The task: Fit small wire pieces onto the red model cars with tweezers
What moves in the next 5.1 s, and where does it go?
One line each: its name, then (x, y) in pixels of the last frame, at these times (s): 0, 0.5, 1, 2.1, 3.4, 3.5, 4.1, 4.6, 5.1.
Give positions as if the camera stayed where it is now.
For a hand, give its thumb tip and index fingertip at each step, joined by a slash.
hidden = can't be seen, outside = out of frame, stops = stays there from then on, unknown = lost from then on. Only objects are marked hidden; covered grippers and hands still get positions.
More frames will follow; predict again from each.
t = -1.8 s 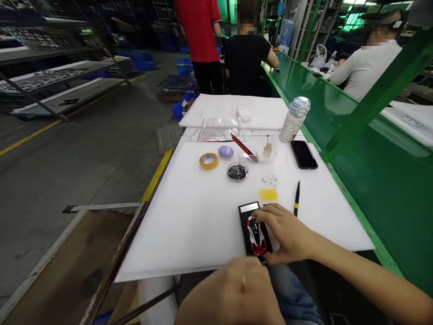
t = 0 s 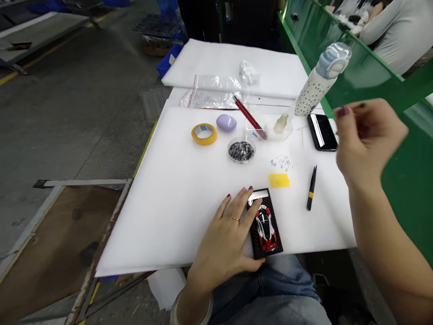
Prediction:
red and white model car on black base: (265, 225) (268, 226) (265, 227) (280, 231) (279, 229) (280, 227) (280, 221) stops
black tweezers with yellow band: (312, 189) (312, 189) (310, 191) (318, 140) (319, 143) (322, 149) (316, 180) (317, 177) (324, 202)
thin glue applicator needle with dark knob: (340, 109) (291, 111) stops
left hand: (261, 259)/(261, 200) (268, 266)/(262, 201) (264, 262)/(263, 203) (265, 230)/(271, 198) (265, 220)/(266, 203) (265, 218)/(265, 202) (268, 211)/(267, 196) (268, 212)/(267, 196) (268, 215)/(270, 204)
right hand: (343, 113)/(341, 129) (310, 166)/(303, 164) (320, 182)/(319, 187) (290, 151)/(302, 152) (293, 152)/(308, 151) (298, 156)/(309, 157) (286, 184)/(296, 186) (292, 182)/(304, 185) (306, 202)/(314, 207)

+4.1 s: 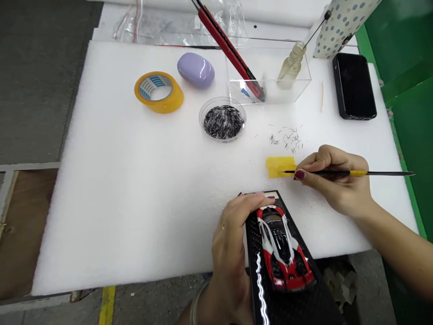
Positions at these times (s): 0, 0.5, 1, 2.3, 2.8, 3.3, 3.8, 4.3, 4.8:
red and white model car on black base: (281, 248) (282, 250) (286, 241) (288, 249) (288, 250) (288, 250) (288, 250) (288, 249) (319, 238)
black tweezers with yellow band: (346, 173) (354, 170) (379, 235) hidden hidden (355, 235) (354, 235) (365, 226) (418, 308)
left hand: (262, 226)/(262, 200) (262, 226)/(262, 199) (262, 230)/(267, 211) (259, 226)/(269, 210) (257, 225)/(268, 210) (258, 225)/(268, 209) (259, 224)/(268, 209) (256, 227)/(267, 210) (383, 299)/(312, 223)
right hand: (294, 176)/(309, 179) (304, 177)/(324, 181) (335, 230)/(352, 238) unknown

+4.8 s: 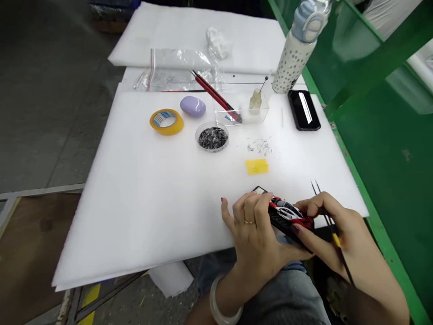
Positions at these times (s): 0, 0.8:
red and white model car on black base: (288, 215) (398, 183)
black tweezers with yellow band: (333, 232) (405, 241)
left hand: (323, 240)/(273, 196) (265, 212)/(258, 199)
right hand: (295, 225)/(308, 222) (381, 217)/(394, 227)

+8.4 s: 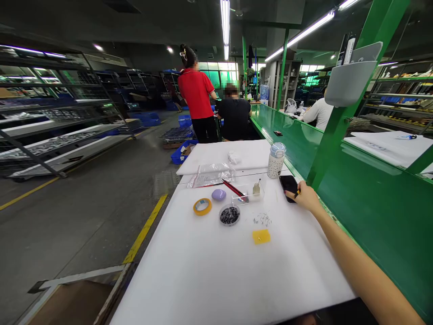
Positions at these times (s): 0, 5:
black tweezers with yellow band: (298, 192) outside
right hand: (289, 192)/(297, 190) (383, 287)/(381, 297)

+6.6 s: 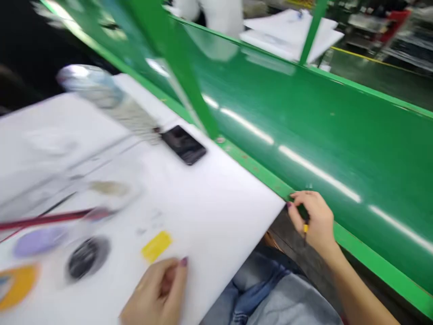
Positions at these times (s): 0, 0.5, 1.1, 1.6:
black tweezers with yellow band: (306, 224) (224, 252) (79, 274) (82, 226)
left hand: (178, 264)/(176, 271) (178, 272)/(183, 274) (122, 301)/(140, 303) unknown
right hand: (292, 205)/(294, 210) (190, 252)/(197, 254) outside/(64, 282) outside/(74, 214)

